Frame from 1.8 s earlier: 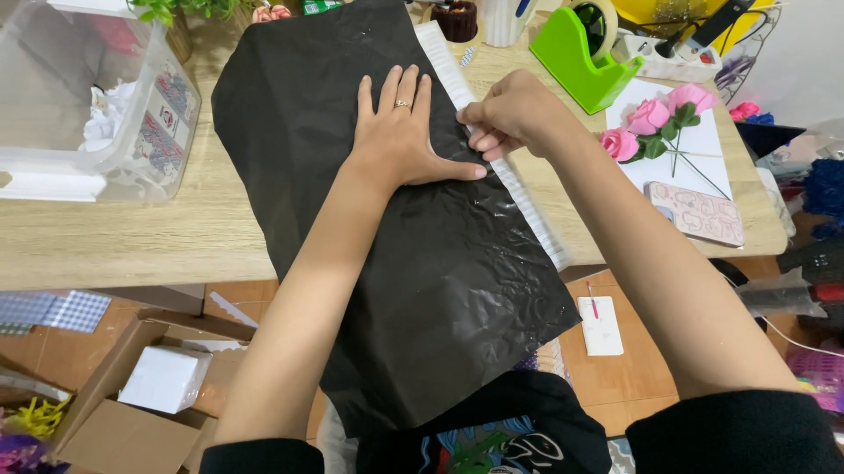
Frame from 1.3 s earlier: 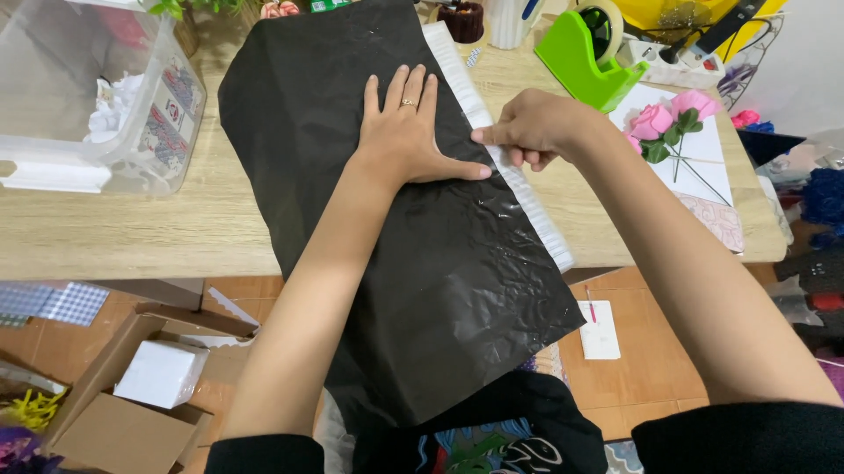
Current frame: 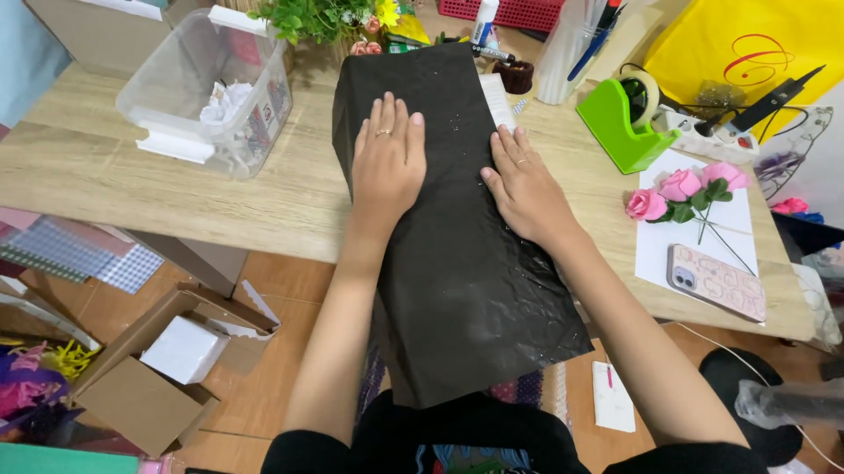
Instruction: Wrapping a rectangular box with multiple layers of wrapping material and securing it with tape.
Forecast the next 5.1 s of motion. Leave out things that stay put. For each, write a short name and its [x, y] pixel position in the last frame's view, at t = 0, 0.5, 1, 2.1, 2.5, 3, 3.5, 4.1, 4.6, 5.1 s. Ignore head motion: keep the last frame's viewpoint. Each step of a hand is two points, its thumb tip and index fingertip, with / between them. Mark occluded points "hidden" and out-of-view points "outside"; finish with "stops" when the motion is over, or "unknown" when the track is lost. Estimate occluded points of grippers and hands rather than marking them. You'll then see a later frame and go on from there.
white wrapped rectangular box: [496, 100] [496, 100] [502, 104] [538, 281] [570, 274] [568, 268] [540, 251] [532, 208] [520, 196] [499, 183]
black wrapping sheet: [455, 224] [447, 226] [451, 227] [589, 210] [615, 200] [615, 207] [578, 167] [531, 113] [526, 102] [533, 97]
left hand: [420, 115]/[401, 103] [363, 144]/[356, 115] [365, 191]/[361, 163] [561, 149]/[532, 112] [592, 143]/[556, 112] [607, 145]/[556, 121] [566, 162]/[522, 139] [532, 176]/[536, 148] [523, 164]/[524, 144] [391, 71]/[364, 87]
right hand: [484, 171]/[494, 136] [492, 161]/[502, 130] [496, 159]/[515, 130] [781, 255]/[721, 224] [680, 390]/[802, 416] [579, 295]/[590, 284] [574, 297]/[650, 255] [657, 204]/[665, 160] [665, 120]/[664, 144] [666, 124]/[662, 148]

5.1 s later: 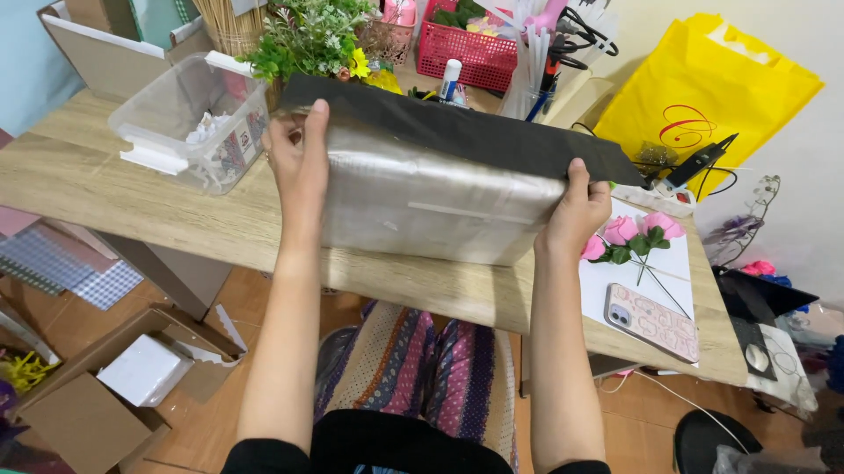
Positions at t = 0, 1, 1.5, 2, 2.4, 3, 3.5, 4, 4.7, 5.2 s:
white wrapped rectangular box: [429, 204] [431, 210] [430, 210] [422, 218] [363, 212] [479, 203] [495, 208] [490, 203] [468, 205] [457, 212]
black wrapping sheet: [455, 132] [442, 134] [444, 135] [448, 154] [426, 156] [465, 145] [478, 146] [479, 142] [436, 139] [467, 143]
strip of clear tape: hidden hidden hidden hidden hidden hidden hidden hidden [614, 132] [492, 137]
left hand: [325, 102]/[312, 117] [320, 130]/[318, 130] [320, 131]/[318, 146] [276, 156]/[245, 136] [509, 153]/[523, 108] [498, 158]/[478, 108] [507, 176]/[475, 114] [508, 171]/[475, 109] [511, 171]/[478, 109] [462, 149]/[453, 113]
right hand: [579, 162]/[578, 183] [573, 166]/[576, 177] [568, 170]/[582, 186] [573, 197]/[609, 182] [573, 200]/[615, 186] [644, 178]/[643, 172] [611, 172]/[615, 163] [616, 211]/[614, 210] [625, 119]/[629, 117] [494, 139]/[500, 136]

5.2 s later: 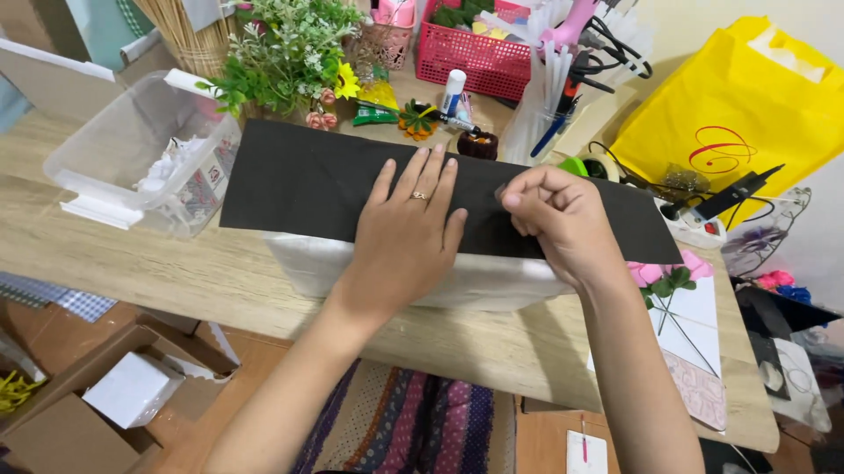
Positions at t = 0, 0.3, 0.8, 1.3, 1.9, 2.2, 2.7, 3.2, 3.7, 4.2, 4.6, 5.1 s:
white wrapped rectangular box: [455, 283] [421, 280] [405, 281] [400, 280] [394, 278] [393, 278] [405, 281] [412, 275] [409, 278] [410, 279] [417, 275] [420, 281]
black wrapping sheet: [468, 200] [437, 196] [419, 187] [414, 185] [407, 184] [405, 181] [406, 182] [413, 187] [412, 191] [418, 196] [437, 194] [438, 192]
strip of clear tape: [500, 195] [465, 222] [400, 243] [391, 242] [383, 246] [376, 244] [377, 244] [387, 242] [381, 248] [391, 247] [405, 244] hidden
left hand: [463, 209]/[452, 161] [400, 206]/[390, 159] [392, 204]/[379, 158] [393, 205]/[378, 159] [379, 221]/[377, 174] [367, 236]/[375, 173] [383, 243]/[378, 171] [383, 247]/[380, 174] [382, 251]/[382, 175] [381, 246]/[376, 174] [376, 239]/[390, 175] [391, 237]/[401, 239]
right hand: [502, 198]/[510, 193] [477, 229]/[478, 218] [427, 248]/[426, 247] [416, 249]/[421, 247] [409, 250]/[413, 260] [407, 249]/[414, 257] [406, 252]/[413, 258] [419, 251]/[430, 230] [404, 254]/[438, 234] [428, 263]/[476, 231] [478, 254]/[514, 246] [493, 258]/[493, 245]

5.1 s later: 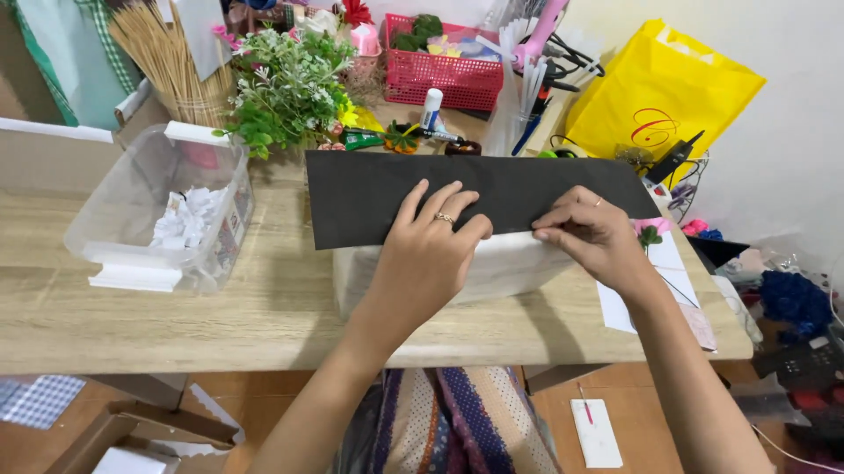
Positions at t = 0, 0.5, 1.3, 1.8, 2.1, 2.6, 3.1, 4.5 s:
white wrapped rectangular box: [481, 270] [489, 271] [458, 270] [437, 266] [472, 264] [526, 263] [483, 272] [486, 238]
black wrapping sheet: [488, 192] [495, 198] [482, 195] [459, 184] [488, 186] [521, 193] [483, 195] [394, 217]
left hand: [471, 233]/[481, 233] [486, 243]/[479, 245] [339, 320]/[319, 290] [376, 307]/[322, 278] [247, 262]/[256, 237] [537, 285]/[546, 170] [508, 271]/[515, 156] [456, 243]/[400, 243]
right hand: [538, 238]/[536, 228] [553, 239]/[555, 237] [542, 268]/[563, 221] [498, 256]/[485, 168] [649, 290]/[656, 281] [517, 341]/[491, 327] [513, 364]/[481, 346] [602, 320]/[568, 282]

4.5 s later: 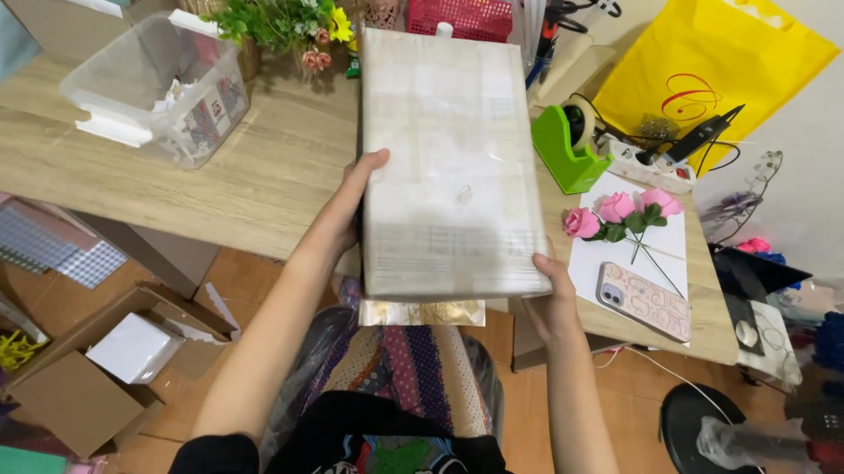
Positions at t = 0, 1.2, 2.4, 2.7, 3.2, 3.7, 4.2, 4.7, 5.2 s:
black wrapping sheet: [360, 125] [375, 195] [367, 199] [365, 201] [365, 192] [372, 188] [363, 186] stops
left hand: [392, 140]/[365, 154] [350, 278]/[366, 250] [374, 288]/[357, 263] [374, 279]/[357, 266] [369, 273]/[358, 271] [366, 269]/[366, 278] [363, 289]/[354, 291] stops
right hand: [539, 254]/[531, 225] [528, 283]/[542, 266] [443, 288]/[447, 287] [447, 277]/[452, 283] [448, 274]/[461, 272] [460, 269]/[468, 234] [621, 150]/[623, 137] [590, 150]/[608, 135] [612, 133]/[626, 126]

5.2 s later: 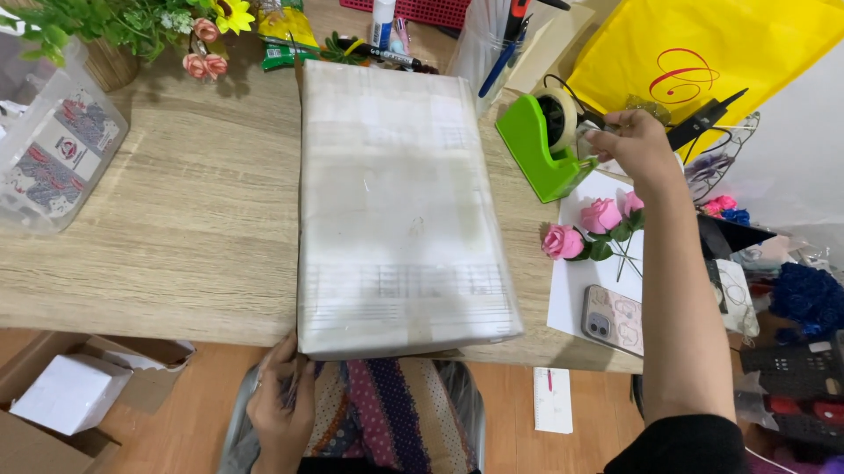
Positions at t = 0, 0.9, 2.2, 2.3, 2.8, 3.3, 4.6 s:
white wrapped rectangular box: [400, 213] [400, 213] [379, 238] [379, 237] stops
black wrapping sheet: [298, 224] [305, 227] [278, 258] [277, 256] [277, 251] [276, 241] [279, 255]
strip of clear tape: [583, 129] [599, 161] [321, 374] [321, 373] [317, 371] [322, 369] hidden
left hand: [313, 368]/[302, 372] [317, 363]/[311, 367] [301, 369]/[296, 369] [301, 368]/[297, 368] [297, 371]/[293, 375] [297, 373]/[292, 377] [297, 377]/[288, 385]
right hand: [592, 136]/[607, 122] [624, 173]/[628, 173] [347, 371]/[353, 379] [344, 369]/[352, 377] [350, 356]/[372, 362] [354, 354]/[404, 356] [392, 352]/[500, 333]

